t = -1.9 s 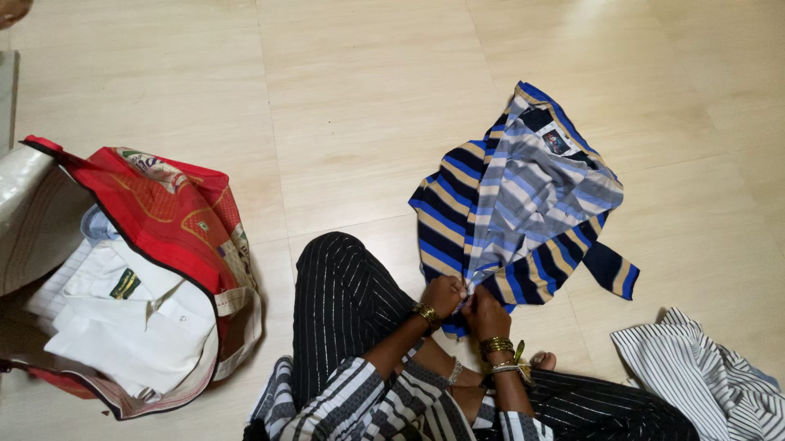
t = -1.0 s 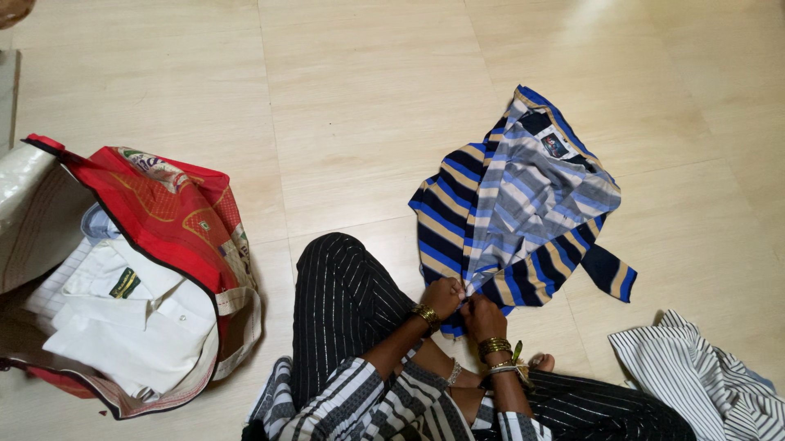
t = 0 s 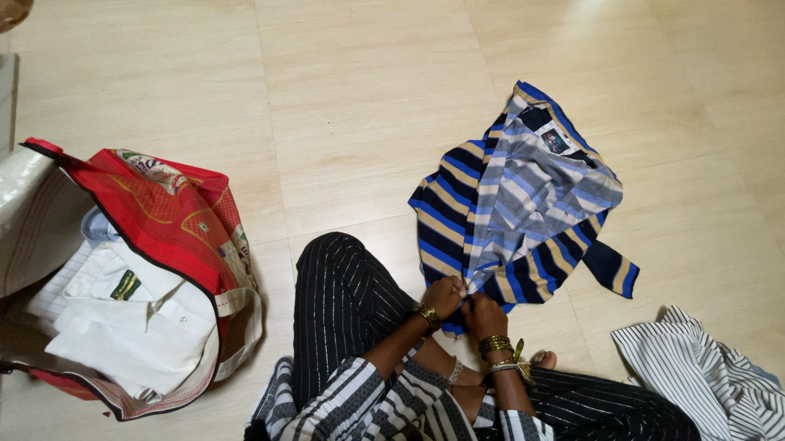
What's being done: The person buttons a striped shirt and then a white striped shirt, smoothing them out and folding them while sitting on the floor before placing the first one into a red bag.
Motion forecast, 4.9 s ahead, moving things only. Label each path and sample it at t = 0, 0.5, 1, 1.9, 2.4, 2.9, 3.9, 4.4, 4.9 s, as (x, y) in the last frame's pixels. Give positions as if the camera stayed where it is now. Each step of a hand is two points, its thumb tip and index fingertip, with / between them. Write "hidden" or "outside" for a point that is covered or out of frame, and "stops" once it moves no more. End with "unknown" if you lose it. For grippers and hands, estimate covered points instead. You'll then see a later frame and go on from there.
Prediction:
blue, navy and tan striped shirt: (515, 214) (515, 214) (515, 215) (506, 227) (511, 234) (506, 233) stops
left hand: (464, 292)/(461, 292) (459, 281)/(458, 281) (459, 282)/(459, 283) (463, 283)/(453, 281) (461, 287)/(473, 274) (477, 289)/(478, 286) (478, 281)/(478, 284) stops
right hand: (464, 305)/(471, 303) (464, 296)/(470, 292) (464, 291)/(470, 289) (495, 294)/(497, 310) (509, 294)/(510, 296) (497, 298)/(498, 295) (496, 293)/(491, 285) (485, 288)/(489, 288) (481, 290)/(486, 295)

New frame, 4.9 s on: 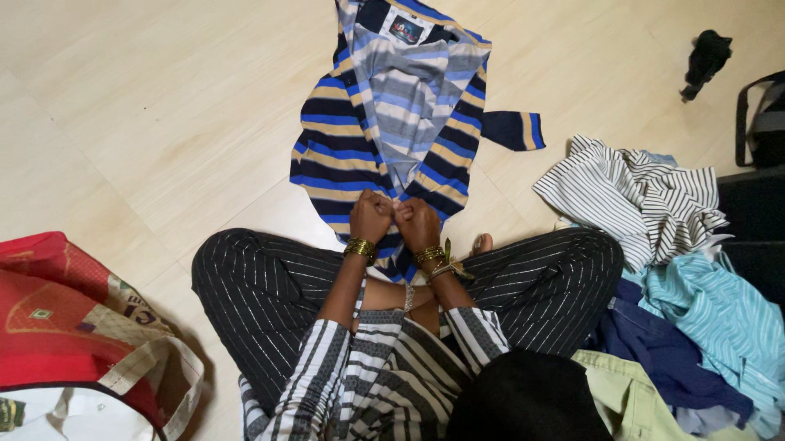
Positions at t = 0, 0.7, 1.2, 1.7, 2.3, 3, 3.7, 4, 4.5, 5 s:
blue, navy and tan striped shirt: (392, 134) (397, 148) (395, 146) (399, 149) (397, 146) (385, 147) stops
left hand: (387, 203)/(387, 205) (394, 229)/(386, 233) (382, 200)/(382, 197) (389, 199)/(387, 197) (386, 198)/(383, 197) (381, 196)/(372, 193) (386, 195)/(379, 195) (387, 196)/(384, 195) (389, 196)/(385, 195) (381, 196)/(377, 195)
right hand: (396, 208)/(401, 210) (416, 205)/(429, 208) (411, 213)/(422, 212) (422, 211)/(427, 213) (459, 190)/(456, 193) (390, 200)/(399, 195) (395, 196)/(405, 190) (397, 198)/(403, 190) (388, 200)/(401, 192) (386, 203)/(400, 189)

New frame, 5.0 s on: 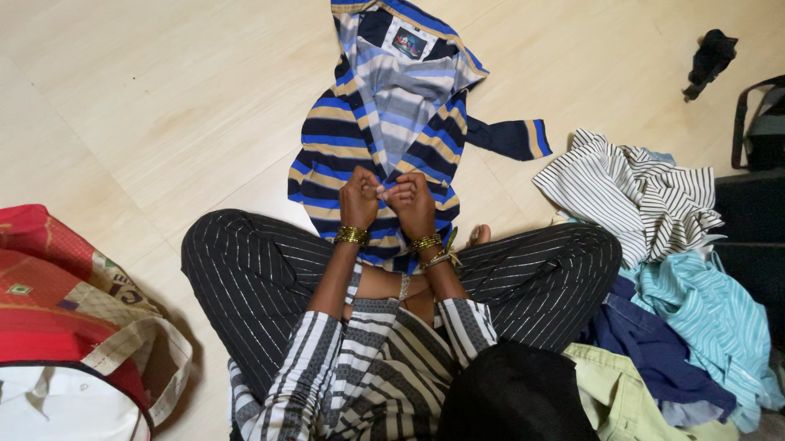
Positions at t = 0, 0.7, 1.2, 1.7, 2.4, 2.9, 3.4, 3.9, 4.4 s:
blue, navy and tan striped shirt: (386, 135) (388, 136) (395, 136) (396, 144) (398, 152) (400, 148) stops
left hand: (379, 185)/(375, 185) (382, 189)/(372, 188) (376, 176)/(374, 172) (379, 163)/(378, 161) (384, 158)/(384, 157) (403, 160)/(405, 156) (418, 150)/(417, 147) stops
right hand: (384, 193)/(399, 179) (395, 190)/(405, 177) (397, 169)/(420, 161) (412, 156)/(420, 170) (406, 175)/(418, 174) (434, 146)/(438, 140) (426, 149)/(436, 134) (421, 152)/(431, 141) (420, 149)/(429, 140)

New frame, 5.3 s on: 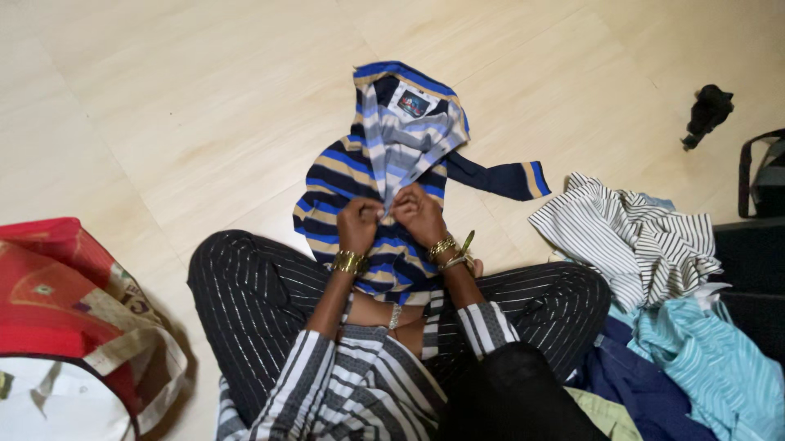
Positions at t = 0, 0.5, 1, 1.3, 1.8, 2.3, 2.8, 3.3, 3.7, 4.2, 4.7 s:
left hand: (376, 211)/(378, 206) (373, 219)/(374, 215) (371, 219)/(369, 216) (367, 219)/(367, 215) (365, 215)/(356, 212) (370, 217)/(359, 214) (374, 223)/(366, 209) (373, 226)/(381, 212) (372, 228)/(379, 221) (377, 220)/(374, 219) (381, 191)/(375, 189)
right hand: (391, 211)/(398, 200) (375, 219)/(386, 211) (370, 225)/(375, 210) (372, 225)/(375, 208) (374, 217)/(377, 206) (368, 221)/(379, 207) (385, 210)/(397, 204) (400, 199)/(405, 199) (404, 200)/(407, 197) (399, 201)/(403, 200) (404, 190)/(411, 191)

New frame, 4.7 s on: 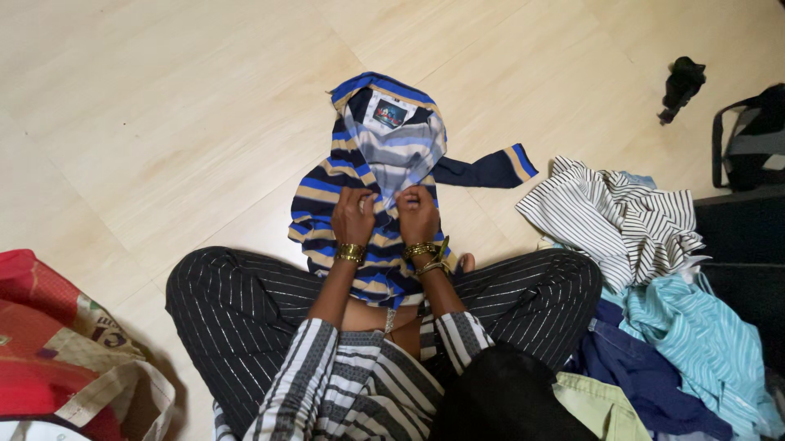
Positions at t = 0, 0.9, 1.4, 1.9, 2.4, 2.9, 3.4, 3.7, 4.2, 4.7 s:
blue, navy and tan striped shirt: (374, 189) (371, 207) (370, 208) (369, 207) (368, 206) (377, 207) (379, 202) (383, 201) (383, 203) (388, 209)
left hand: (373, 195)/(368, 194) (379, 240)/(372, 238) (371, 236)/(368, 234) (368, 234)/(369, 234) (368, 232)/(366, 235) (373, 238)/(365, 245) (399, 185)/(398, 182) (412, 172)/(407, 176) (422, 196)/(417, 193) (378, 215)/(373, 215)
right hand: (398, 193)/(405, 193) (385, 240)/(399, 233) (386, 234)/(392, 229) (377, 239)/(389, 232) (373, 238)/(385, 229) (418, 219)/(419, 213) (428, 217)/(434, 217) (429, 217)/(436, 218) (447, 220)/(446, 221) (394, 220)/(410, 210)

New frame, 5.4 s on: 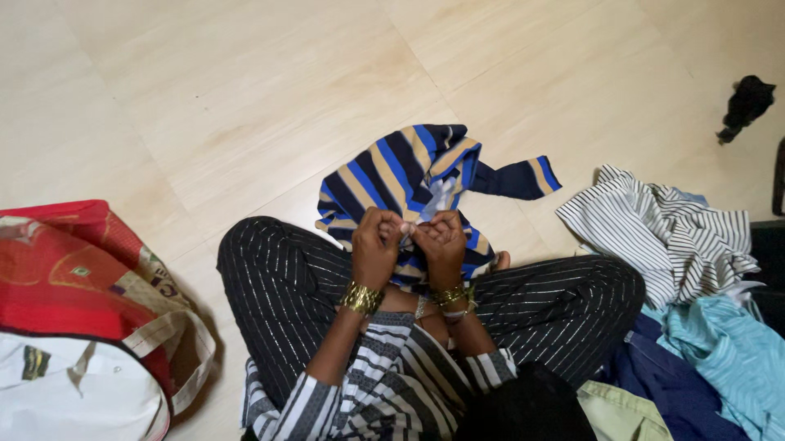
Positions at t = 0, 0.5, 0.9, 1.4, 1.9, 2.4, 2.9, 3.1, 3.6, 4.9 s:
blue, navy and tan striped shirt: (400, 202) (402, 202) (405, 201) (404, 202) (404, 204) (405, 204) (411, 203) (412, 205) (416, 205) (400, 207)
left hand: (407, 223)/(398, 225) (399, 220)/(393, 220) (397, 217)/(394, 217) (399, 222)/(399, 221) (393, 221)/(392, 225) (403, 222)/(400, 225) (448, 192)/(447, 188) (424, 187)/(425, 181) (414, 189)/(412, 180) (404, 231)/(398, 224)
right hand: (412, 228)/(431, 220) (406, 225)/(422, 217) (403, 226)/(420, 214) (405, 225)/(422, 217) (400, 228)/(417, 217) (461, 222)/(461, 212) (461, 219)/(465, 215) (454, 222)/(466, 213) (448, 218)/(458, 215) (413, 227)/(431, 222)

